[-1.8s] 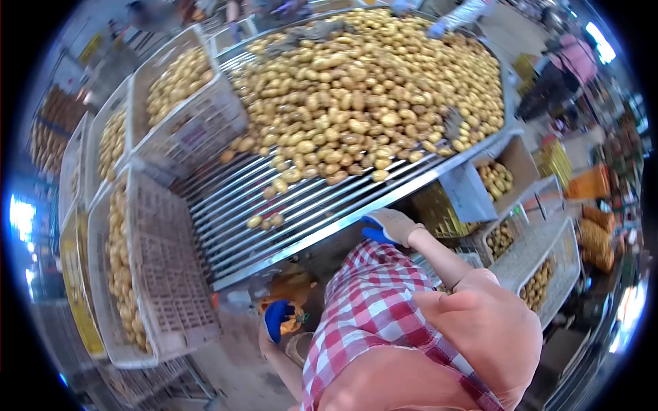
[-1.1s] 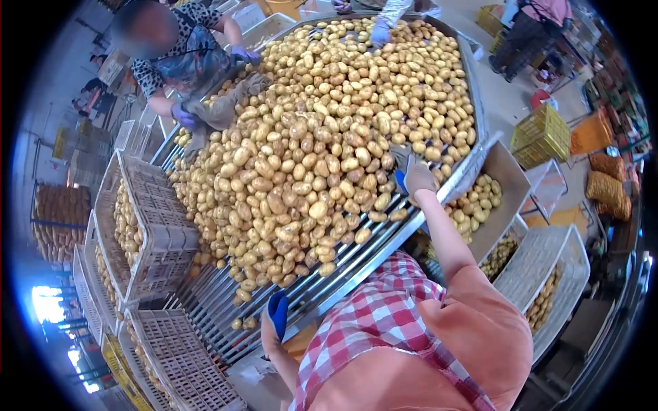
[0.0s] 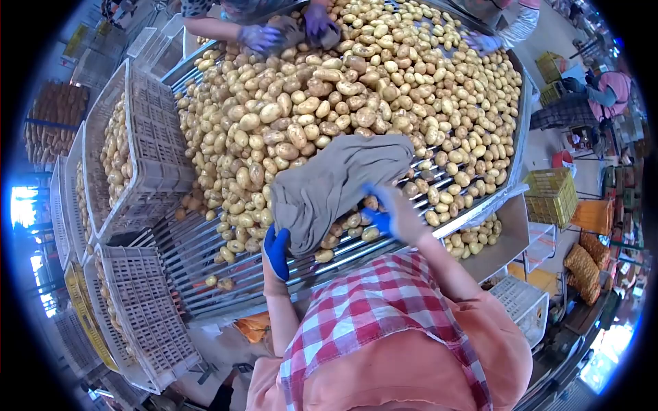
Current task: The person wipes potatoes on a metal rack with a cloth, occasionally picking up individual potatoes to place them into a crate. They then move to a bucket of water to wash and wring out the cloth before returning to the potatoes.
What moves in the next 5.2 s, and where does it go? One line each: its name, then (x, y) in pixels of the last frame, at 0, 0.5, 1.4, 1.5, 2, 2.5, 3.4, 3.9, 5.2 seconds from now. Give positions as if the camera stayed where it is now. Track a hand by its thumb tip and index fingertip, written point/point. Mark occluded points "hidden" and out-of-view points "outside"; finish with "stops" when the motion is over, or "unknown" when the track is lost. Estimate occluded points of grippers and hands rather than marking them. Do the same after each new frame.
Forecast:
grey cloth: (331, 183) (368, 169) (339, 183) stops
mud-caked potato: hidden hidden (417, 189) (416, 193) (376, 203) (367, 208) (371, 227) (369, 230) (370, 222)
left hand: (283, 230)/(284, 219) (336, 181)/(321, 165) (288, 227)/(278, 223) (300, 224)/(285, 215) (375, 220)/(365, 194) (373, 226)/(358, 192) (369, 242)/(364, 216) (367, 244)/(366, 220) (358, 211)/(381, 225)
right hand: (367, 212)/(369, 186) (407, 140)/(410, 141) (421, 201)/(412, 181) (422, 205)/(407, 184) (387, 214)/(377, 193) (377, 223)/(365, 190) (381, 222)/(365, 219) (379, 226)/(360, 219) (451, 243)/(450, 239)

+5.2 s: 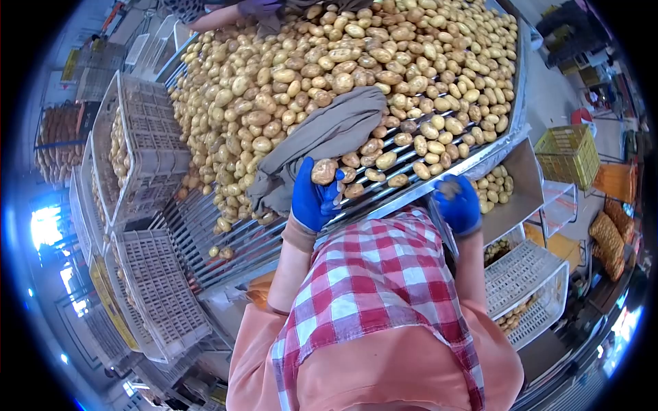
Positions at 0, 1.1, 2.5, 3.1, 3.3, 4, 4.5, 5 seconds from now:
grey cloth: (314, 142) (327, 136) hidden (326, 115) (316, 121) (220, 139) (279, 119) (349, 160)
left hand: (311, 162)/(335, 174) (291, 149)/(268, 138) unknown
right hand: (437, 195)/(436, 190) (489, 221)/(495, 212) unknown

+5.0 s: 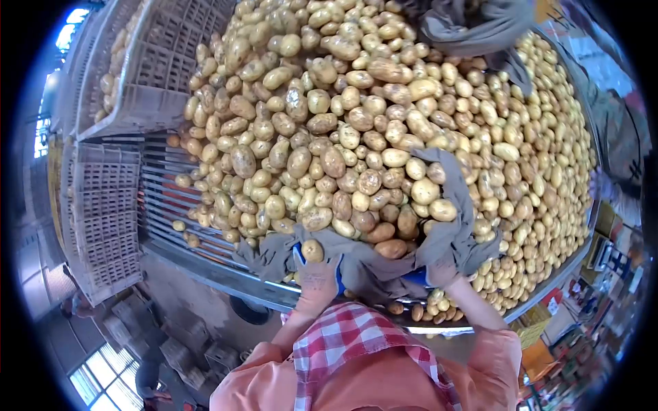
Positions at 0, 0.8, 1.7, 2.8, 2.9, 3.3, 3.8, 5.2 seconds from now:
grey cloth: (375, 262) (300, 170) (340, 248) (335, 220) (343, 246) (337, 174) (326, 272) (457, 189)
left hand: (331, 270)/(336, 250) (272, 225)/(273, 198) (276, 290)/(292, 264) (299, 276)/(315, 258) (302, 275)/(321, 260) (303, 214)/(310, 201) (278, 307)/(281, 290) (398, 122)/(414, 84)
right hand: (416, 254)/(416, 239) (341, 201)/(336, 183) (411, 269)/(411, 253) (371, 280)/(373, 260) (371, 286)/(373, 268) (360, 209)/(361, 185) (373, 304)/(386, 278) (515, 168)/(534, 155)

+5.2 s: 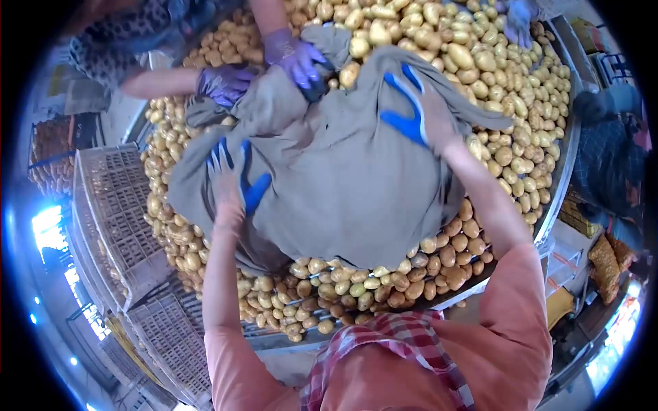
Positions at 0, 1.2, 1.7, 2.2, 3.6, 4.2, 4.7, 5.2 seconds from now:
grey cloth: (339, 185) (297, 180) (313, 189) (344, 254) (299, 242) (290, 228) (319, 261) (332, 262)
left hand: (260, 177)/(243, 145) (266, 236)/(260, 205) (266, 209)/(270, 182) (286, 326)/(288, 305) (266, 294)/(261, 271) (269, 289)/(268, 271) (308, 308)/(303, 291) (307, 309)/(303, 295)
right hand: (384, 110)/(392, 77) (317, 173)/(305, 148) (335, 198)/(334, 189) (432, 275)/(432, 260) (314, 259)/(298, 241) (345, 257)/(330, 246) (297, 258)/(296, 240) (233, 265)/(222, 257)

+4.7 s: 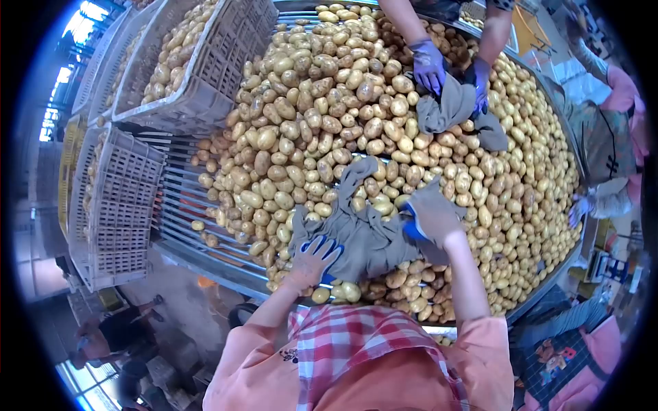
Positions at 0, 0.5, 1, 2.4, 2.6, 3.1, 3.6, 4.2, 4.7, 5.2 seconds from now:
oval yellow potato: hidden hidden hidden (321, 116) (320, 134) (387, 208) (364, 225) (431, 392) hidden hidden
left hand: (328, 267)/(338, 248) (329, 266)/(337, 251) (326, 266)/(336, 251) (327, 267)/(339, 250) (298, 210)/(309, 186) (286, 145)/(291, 139) (328, 240)/(329, 212) (319, 265)/(334, 248) (317, 255)/(329, 241) (278, 254)/(282, 239)
right hand: (401, 213)/(406, 200) (325, 176)/(318, 161) (339, 151)/(331, 138) (315, 141)/(321, 124) (317, 142)/(322, 127) (395, 210)/(379, 198) (377, 228)/(350, 212) (430, 395)/(432, 385) (437, 318)/(451, 308) (448, 296)/(450, 279)

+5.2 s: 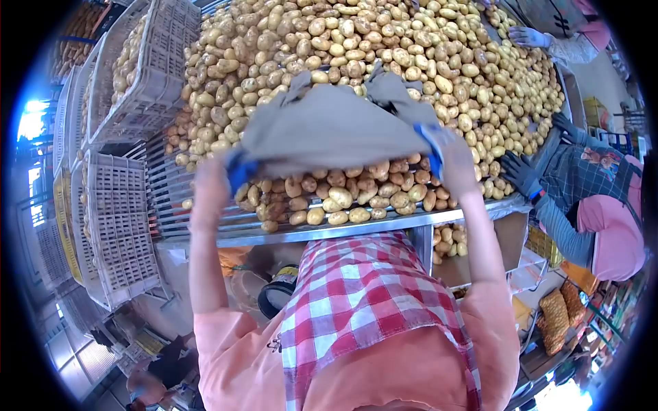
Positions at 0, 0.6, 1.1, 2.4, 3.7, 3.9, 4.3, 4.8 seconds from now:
grey cloth: (334, 128) (346, 93) (342, 82) stops
pair of yellow potatoes: hidden hidden hidden (371, 192) (422, 207) (427, 213) (442, 236) (467, 332)
pair of yellow potatoes: hidden hidden hidden hidden hidden hidden (428, 226) (479, 328)
left hand: (243, 162)/(243, 148) (300, 72)/(292, 59) (320, 182)/(319, 163) (254, 197)/(242, 183) (371, 184)/(369, 180) (373, 188)/(375, 178) (428, 235)/(443, 220) (486, 332)/(485, 322)
right hand: (430, 150)/(420, 128) (367, 99)/(361, 86) (367, 187)/(363, 173) (380, 163)/(360, 164) (451, 198)/(428, 182) (455, 206)/(434, 188) (458, 230)/(451, 212) (477, 339)/(479, 329)

